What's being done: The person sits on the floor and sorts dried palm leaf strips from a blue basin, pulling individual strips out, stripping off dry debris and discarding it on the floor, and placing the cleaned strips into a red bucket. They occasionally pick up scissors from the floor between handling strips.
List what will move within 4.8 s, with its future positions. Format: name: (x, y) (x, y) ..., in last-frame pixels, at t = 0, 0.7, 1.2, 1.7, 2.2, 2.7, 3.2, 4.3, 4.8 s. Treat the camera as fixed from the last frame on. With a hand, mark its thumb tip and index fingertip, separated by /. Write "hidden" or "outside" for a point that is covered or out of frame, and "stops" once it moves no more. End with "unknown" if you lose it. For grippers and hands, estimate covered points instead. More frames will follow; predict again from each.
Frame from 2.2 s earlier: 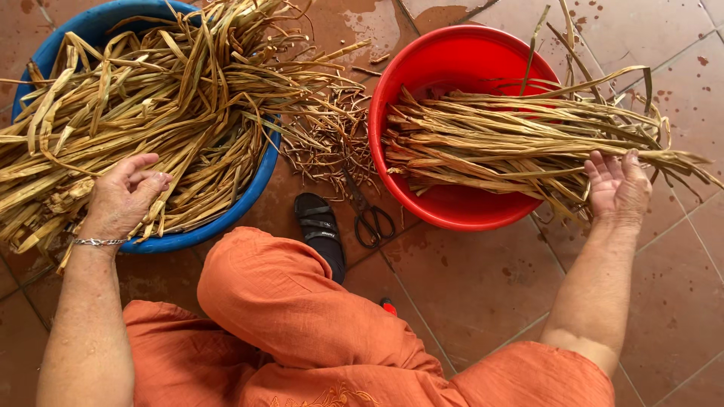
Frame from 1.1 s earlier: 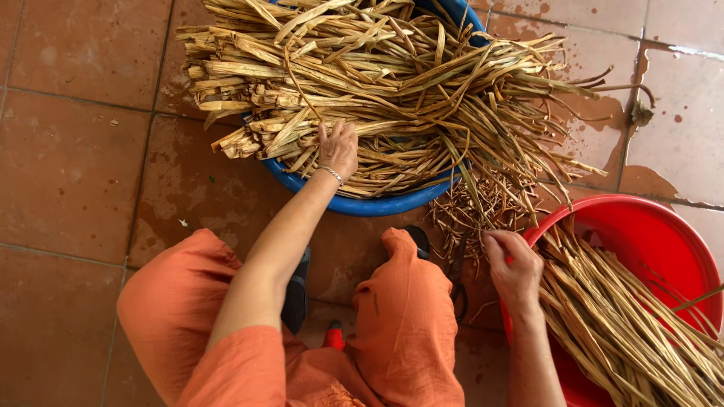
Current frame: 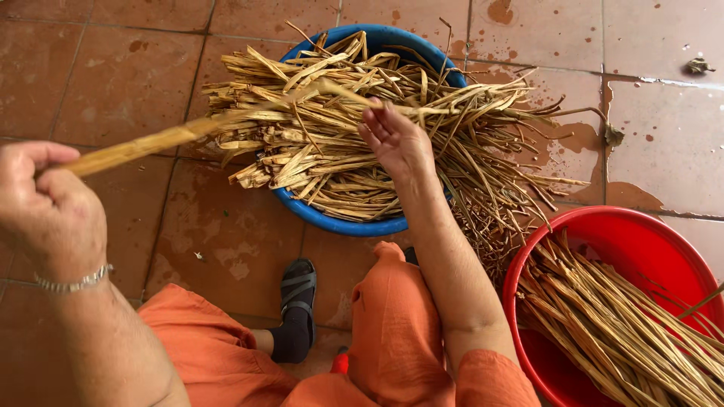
bunch of long dried palm leaf strips: (266, 110) (431, 14) (450, 82) (492, 137) (507, 178) (451, 122) (418, 105) (375, 151) (432, 156)
left hand: (63, 188)/(86, 170) (375, 92)/(369, 58) (436, 95)/(444, 115) (430, 167)/(427, 184) (378, 204)/(374, 218) (365, 184)/(374, 190) (386, 161)/(396, 179) (269, 221)/(272, 231) (289, 193)/(285, 171)
right hand: (394, 107)/(386, 102) (405, 54)/outside (485, 32)/(469, 42) (583, 69)/(574, 73) (670, 123)/(655, 122) (560, 93)/(564, 110) (386, 139)/(388, 157) (423, 120)/(410, 126) (521, 92)/(499, 96)

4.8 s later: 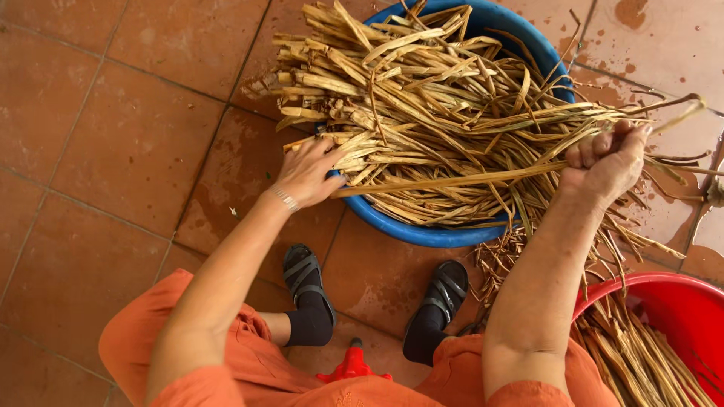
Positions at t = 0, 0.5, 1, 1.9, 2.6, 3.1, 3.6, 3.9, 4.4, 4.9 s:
bunch of long dried palm leaf strips: (509, 174) (454, 198) (423, 215) (438, 158) (535, 176) (638, 208) (649, 206) (584, 156) (643, 181) (613, 231)
left hand: (341, 177)/(343, 152) (375, 112)/(383, 100) (311, 204)/(313, 201) (416, 147)/(418, 149) (488, 178)/(479, 196) (471, 199)/(464, 208) (476, 184)/(472, 199) (547, 168)/(545, 190) (595, 183)/(579, 212) (472, 224)/(460, 241)
right hand: (651, 130)/(620, 129) (532, 143)/(508, 141) (469, 168)/(465, 163) (419, 135)/(413, 114) (639, 95)/(622, 101) outside outside (598, 146)/(576, 164) outside/(711, 151) outside

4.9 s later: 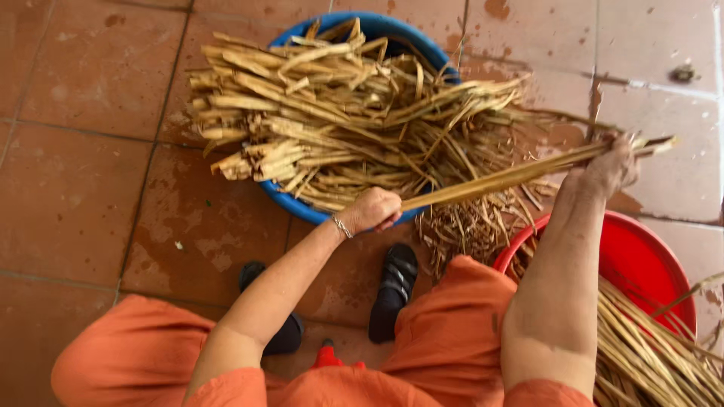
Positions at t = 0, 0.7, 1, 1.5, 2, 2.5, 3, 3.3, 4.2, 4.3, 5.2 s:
bunch of long dried palm leaf strips: (509, 177) (507, 149) (495, 127) (476, 125) (505, 148) (465, 154) (441, 116) (456, 112) (484, 132) (483, 135) (497, 184)
left hand: (398, 198)/(391, 216) (362, 208)/(363, 218) (390, 203)/(397, 191) (344, 180)/(339, 169) (319, 132)/(321, 121) (323, 119)/(331, 118) (332, 184)/(338, 187) (369, 168)/(377, 136) (411, 178)/(408, 200) (407, 183)/(403, 204) (348, 229)/(346, 247)
right hand: (631, 133)/(623, 135) (643, 89)/(624, 96) (615, 55)/(589, 71) (586, 66)/(573, 70) (571, 82)/(562, 94) (485, 92)/(453, 105) (499, 44)/(488, 27) (478, 57)/(476, 43) (555, 80)/(550, 81) (561, 82)/(556, 83) (649, 123)/(643, 115)

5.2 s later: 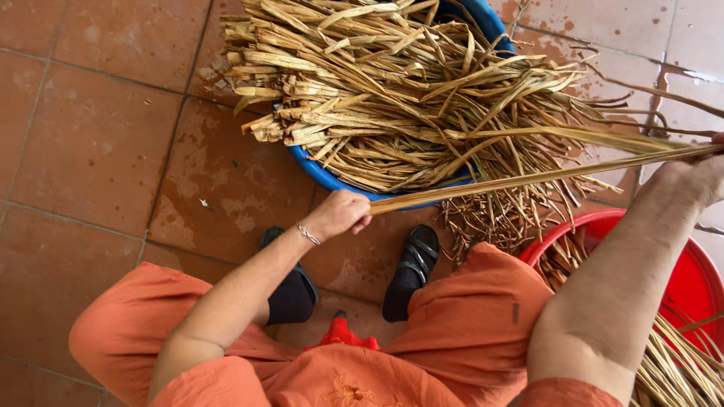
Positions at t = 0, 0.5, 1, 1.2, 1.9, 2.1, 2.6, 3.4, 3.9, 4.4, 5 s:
bunch of long dried palm leaf strips: (543, 175) (517, 106) (533, 116) (531, 121) (507, 89) (464, 76) (445, 73) (477, 87) (453, 80) (452, 85) (417, 126)
left hand: (376, 206)/(372, 224) (408, 149)/(410, 164) (422, 155)/(426, 161) (417, 171)/(421, 169) (409, 158)/(414, 157) (404, 155)/(408, 155) (382, 149)/(377, 157) (389, 163)/(386, 165) (395, 154)/(391, 148) (380, 156)/(380, 161) (330, 188)/(325, 197)
right hand: outside (602, 63)/(583, 69) outside/(696, 28) (716, 78)/(692, 54) (694, 56)/(656, 46) (560, 68)/(556, 81) (430, 166)/(447, 157) (390, 151)/(402, 149) (390, 154)/(386, 160) (385, 138)/(369, 150) (452, 84)/(435, 93)

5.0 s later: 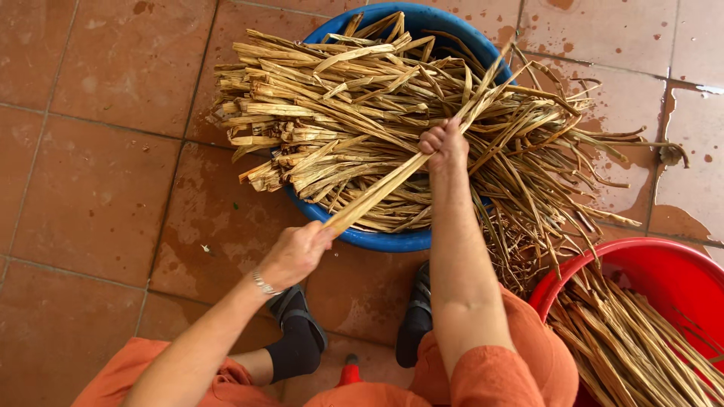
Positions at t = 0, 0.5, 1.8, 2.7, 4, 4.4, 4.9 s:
bunch of long dried palm leaf strips: (419, 161) (319, 145) (407, 174) (388, 133) (510, 246) (506, 235) (509, 228)
black scissors: hidden hidden hidden hidden (453, 317) (458, 310) (515, 348)
left hand: (333, 231)/(328, 240) (62, 242)/(77, 254) (370, 194)/(375, 182) (186, 114)/(181, 119) (485, 245)/(484, 244) (482, 237)/(481, 234) (495, 235)/(493, 226)
right hand: (451, 114)/(434, 123) (550, 48)/(522, 57) (414, 179)/(417, 170) (610, 132)/(605, 133) (439, 346)/(455, 336) (440, 335)/(466, 317) (504, 363)/(492, 332)

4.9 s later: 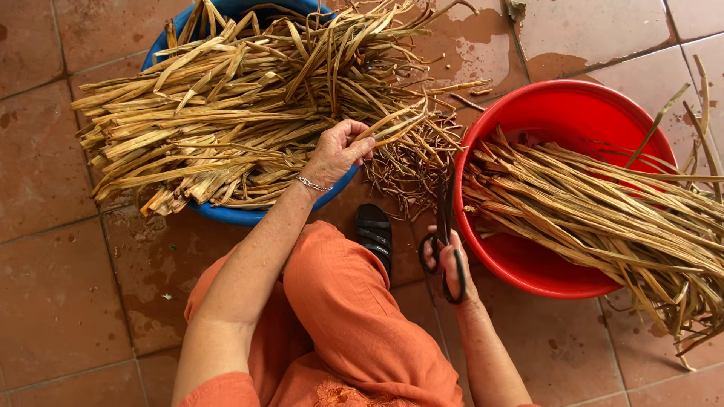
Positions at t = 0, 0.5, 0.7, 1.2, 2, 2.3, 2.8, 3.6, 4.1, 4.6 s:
bunch of long dried palm leaf strips: (382, 130) (383, 151) (384, 155) (386, 160) (380, 130) (430, 133) (414, 136) (631, 220) (603, 216) (603, 216)
black scissors: (445, 228) (420, 211) (427, 216) (431, 204) (423, 238) (427, 247) stops
left hand: (372, 141)/(371, 136) (380, 162)/(377, 150) (382, 161)/(379, 152) (379, 164)/(376, 163) (359, 147)/(376, 124) (396, 148)/(415, 122) (391, 152)/(386, 96) (304, 187)/(301, 165) (300, 190)/(296, 168) (293, 168)/(296, 152)
right hand: (442, 246)/(431, 228) (427, 217)/(404, 206) (429, 223)/(413, 218) (438, 214)/(417, 198) (419, 259)/(435, 237) (391, 213)/(400, 190) (408, 123)/(406, 124) outside outside unknown

